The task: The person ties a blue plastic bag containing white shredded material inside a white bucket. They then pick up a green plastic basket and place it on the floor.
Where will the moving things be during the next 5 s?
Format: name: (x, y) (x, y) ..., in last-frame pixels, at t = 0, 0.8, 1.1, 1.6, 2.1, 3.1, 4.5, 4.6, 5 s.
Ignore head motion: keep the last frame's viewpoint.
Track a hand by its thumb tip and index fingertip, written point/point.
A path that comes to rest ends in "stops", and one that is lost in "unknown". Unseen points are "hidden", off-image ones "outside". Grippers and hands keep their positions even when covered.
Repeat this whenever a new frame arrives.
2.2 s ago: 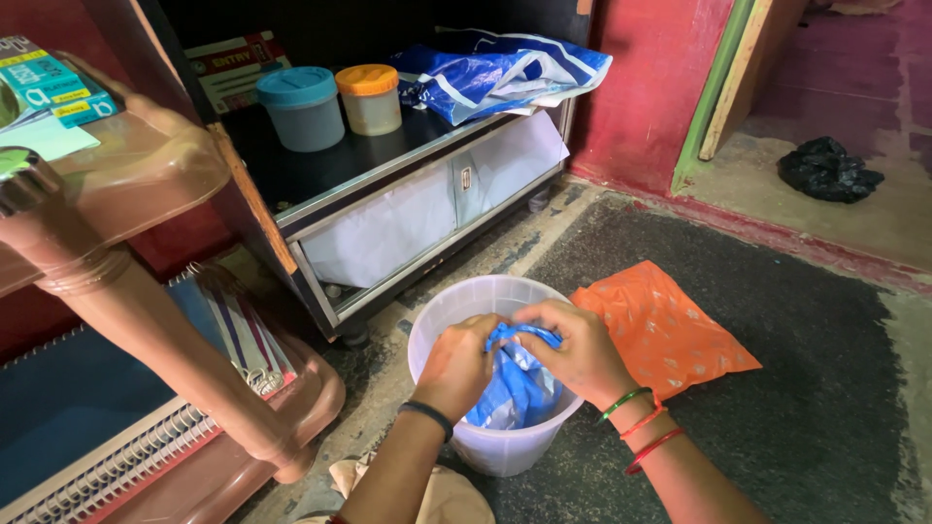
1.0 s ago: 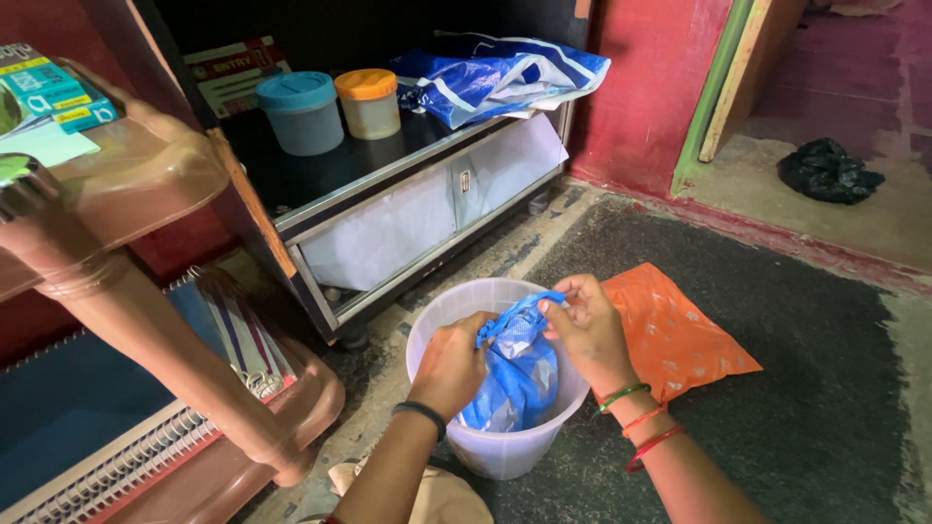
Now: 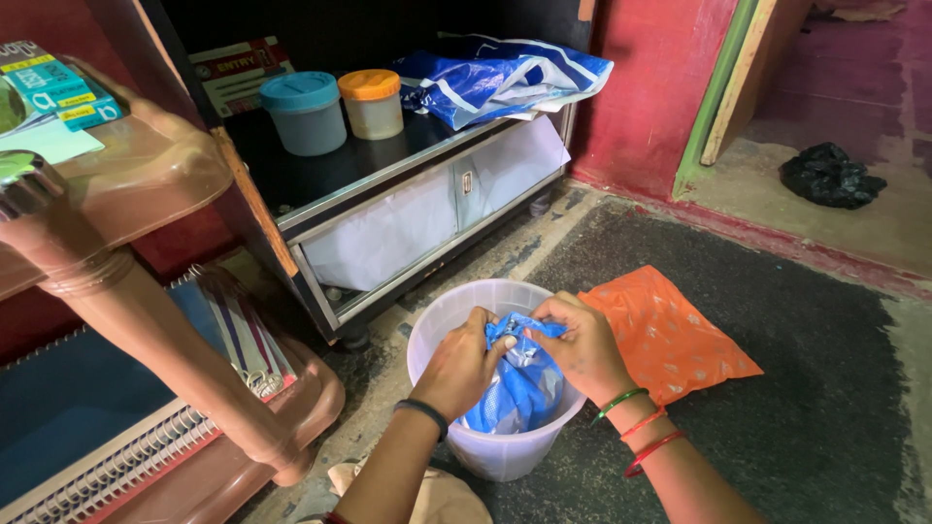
left hand: (512, 341)/(495, 327) (528, 364)/(508, 318) (516, 346)/(504, 327) (509, 335)/(493, 325) (526, 355)/(504, 321) (501, 338)/(500, 316) (491, 330)/(487, 311) (488, 328)/(486, 314) (502, 303)/(499, 298)
right hand: (527, 335)/(531, 328) (522, 345)/(515, 331) (524, 339)/(524, 335) (529, 328)/(527, 310) (521, 341)/(510, 325) (524, 344)/(521, 326) (495, 394)/(497, 309) (478, 408)/(494, 311) (481, 387)/(501, 301)

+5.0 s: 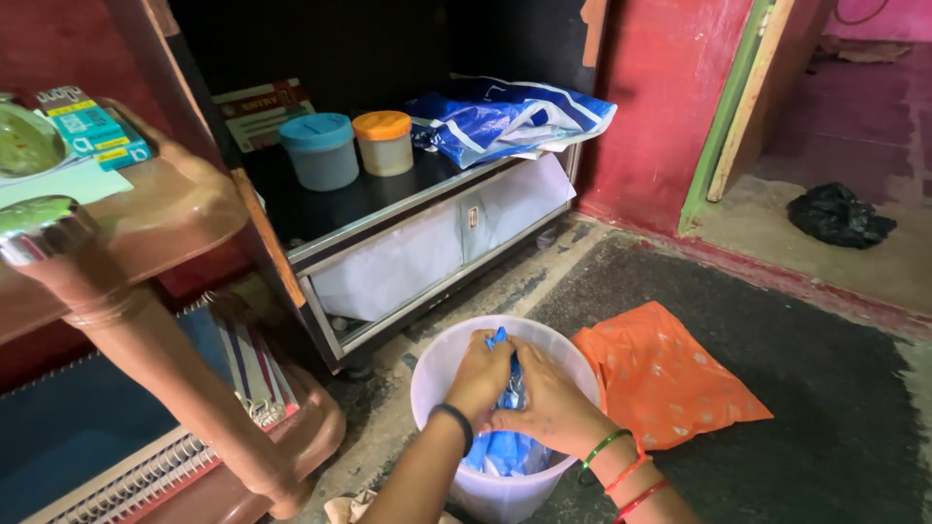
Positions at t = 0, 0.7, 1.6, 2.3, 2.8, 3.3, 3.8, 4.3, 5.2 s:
blue plastic bag with white contents: (510, 415) (513, 427) (527, 409) (539, 413) (537, 411) (533, 418) (527, 412) (535, 417) (535, 422)
left hand: (506, 340)/(503, 333) (505, 378)/(485, 327) (547, 420)/(510, 386) (529, 414)/(512, 388) (557, 400)/(506, 344) (526, 394)/(514, 387) (508, 389)/(505, 373) (512, 398)/(515, 379) (508, 398)/(511, 380)
right hand: (483, 427)/(504, 338) (503, 391)/(519, 350) (516, 378)/(516, 368) (528, 383)/(520, 364) (525, 362)/(520, 350) (528, 369)/(515, 362) (539, 386)/(531, 310) (525, 375)/(537, 346) (533, 401)/(507, 350)

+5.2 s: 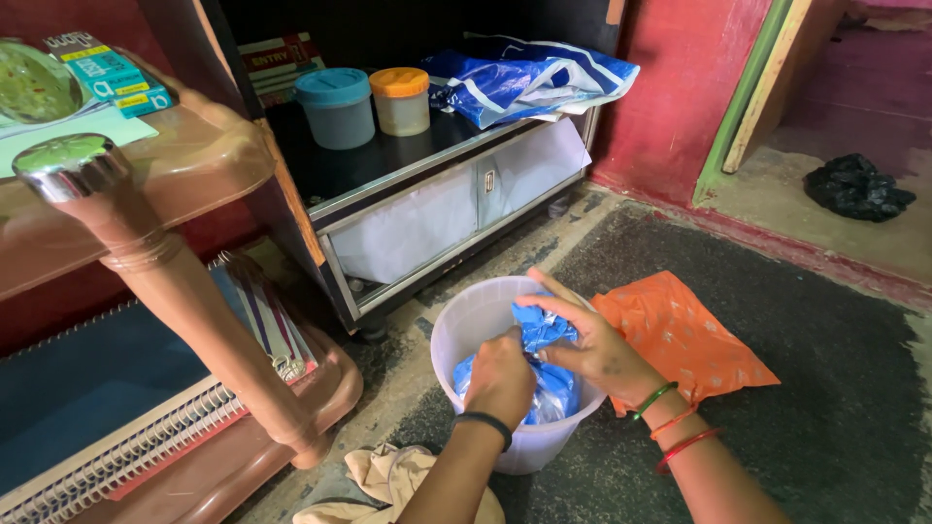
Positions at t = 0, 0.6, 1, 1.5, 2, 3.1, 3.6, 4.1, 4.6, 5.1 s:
left hand: (519, 356)/(523, 339) (532, 351)/(521, 344) (513, 350)/(514, 344) (529, 345)/(524, 334) (524, 354)/(532, 354) (543, 365)/(535, 345) (522, 356)/(522, 344) (541, 360)/(530, 355) (528, 347)/(524, 348) (547, 367)/(534, 349)
right hand: (546, 357)/(521, 308) (536, 332)/(545, 325) (537, 363)/(519, 297) (540, 336)/(533, 327) (545, 334)/(549, 322) (541, 331)/(550, 329) (535, 362)/(528, 318) (541, 328)/(549, 337) (553, 334)/(535, 321) (542, 329)/(556, 333)

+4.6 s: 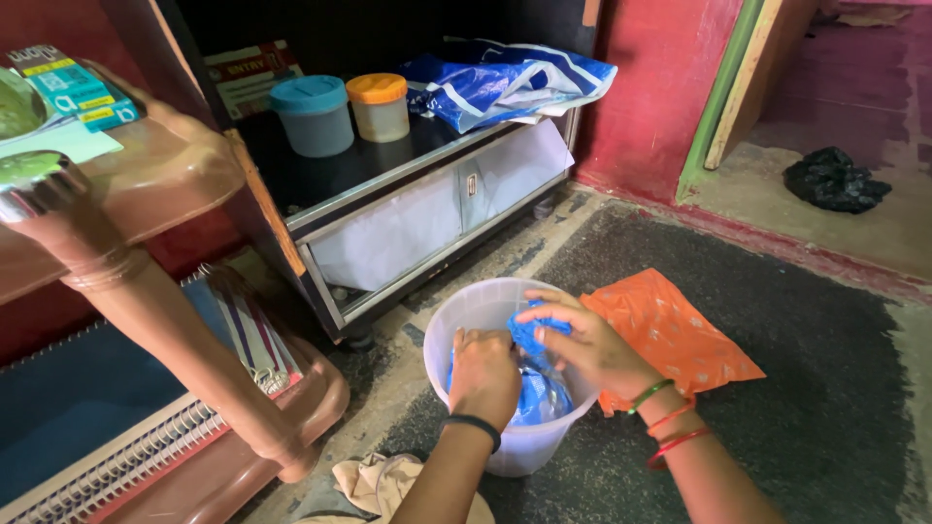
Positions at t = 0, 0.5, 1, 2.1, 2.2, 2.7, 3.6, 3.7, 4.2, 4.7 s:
left hand: (516, 349)/(513, 350) (536, 368)/(523, 350) (534, 370)/(533, 364) (519, 353)/(520, 347) (525, 360)/(523, 347) (516, 349)/(521, 335) (541, 366)/(525, 352) (539, 355)/(528, 351) (527, 345)/(521, 350) (541, 373)/(527, 349)
right hand: (541, 335)/(522, 323) (530, 330)/(544, 334) (543, 323)/(550, 304) (531, 321)/(555, 353) (532, 319)/(559, 352) (528, 327)/(541, 323) (532, 331)/(539, 337) (530, 328)/(537, 335) (541, 363)/(517, 337) (538, 340)/(538, 334)

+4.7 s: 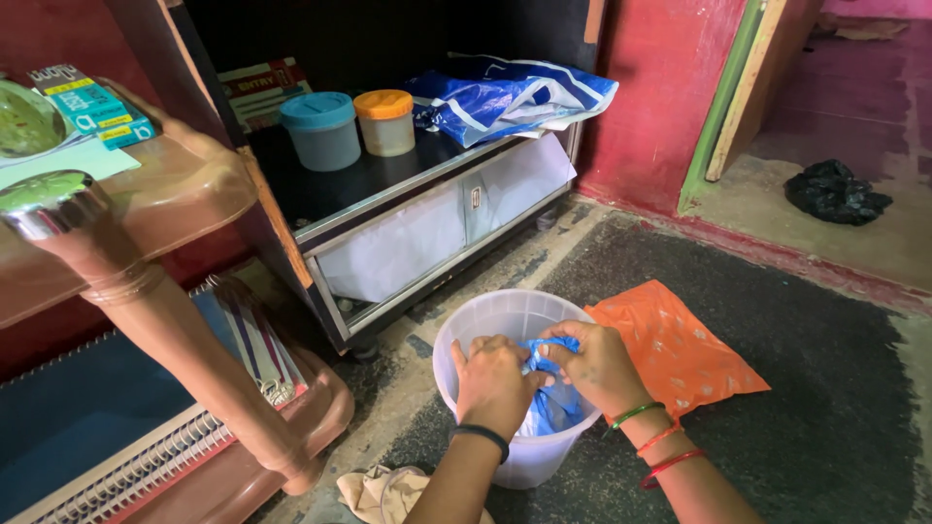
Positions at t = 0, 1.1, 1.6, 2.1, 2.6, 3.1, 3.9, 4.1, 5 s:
left hand: (546, 384)/(532, 359) (532, 366)/(524, 352) (531, 373)/(522, 357) (526, 376)/(530, 362) (552, 375)/(535, 351) (527, 371)/(527, 363) (530, 371)/(525, 355) (533, 375)/(528, 355) (533, 363)/(531, 345)

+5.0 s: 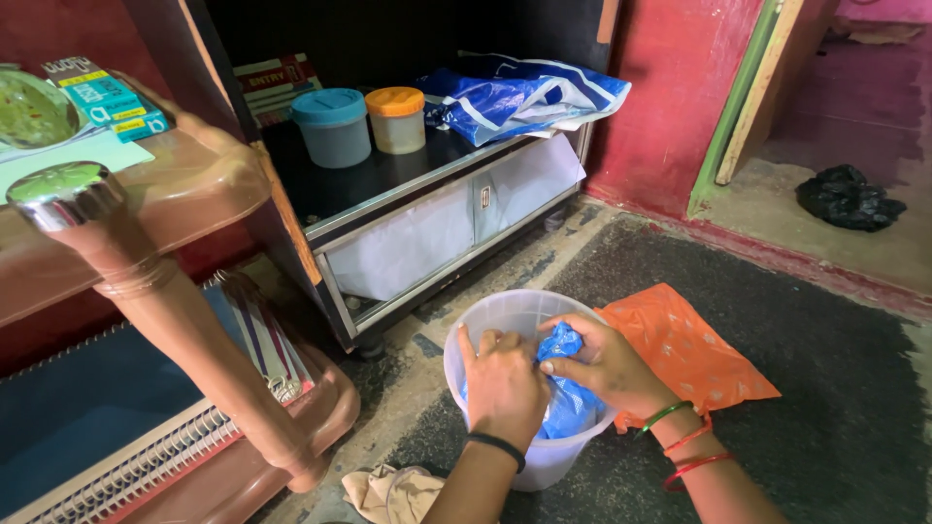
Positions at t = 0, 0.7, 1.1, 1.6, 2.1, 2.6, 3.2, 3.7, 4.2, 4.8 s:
blue plastic bag with white contents: (564, 396) (564, 398) (567, 401) (564, 397) (558, 402) (551, 383) (534, 366) (519, 351) (512, 323) outside
left hand: (538, 367)/(537, 348) (543, 377)/(529, 362) (549, 387)/(531, 364) (542, 371)/(528, 363) (540, 376)/(533, 336) (532, 380)/(531, 337) (513, 371)/(517, 345) (509, 333)/(496, 313) (497, 287)/(472, 244) outside
right hand: (547, 364)/(539, 334) (549, 343)/(560, 326) (552, 339)/(561, 329) (554, 360)/(542, 331) (548, 351)/(546, 354) (545, 355)/(543, 351) (533, 363)/(536, 362) (527, 370)/(523, 322) (523, 332)/(520, 282) outside

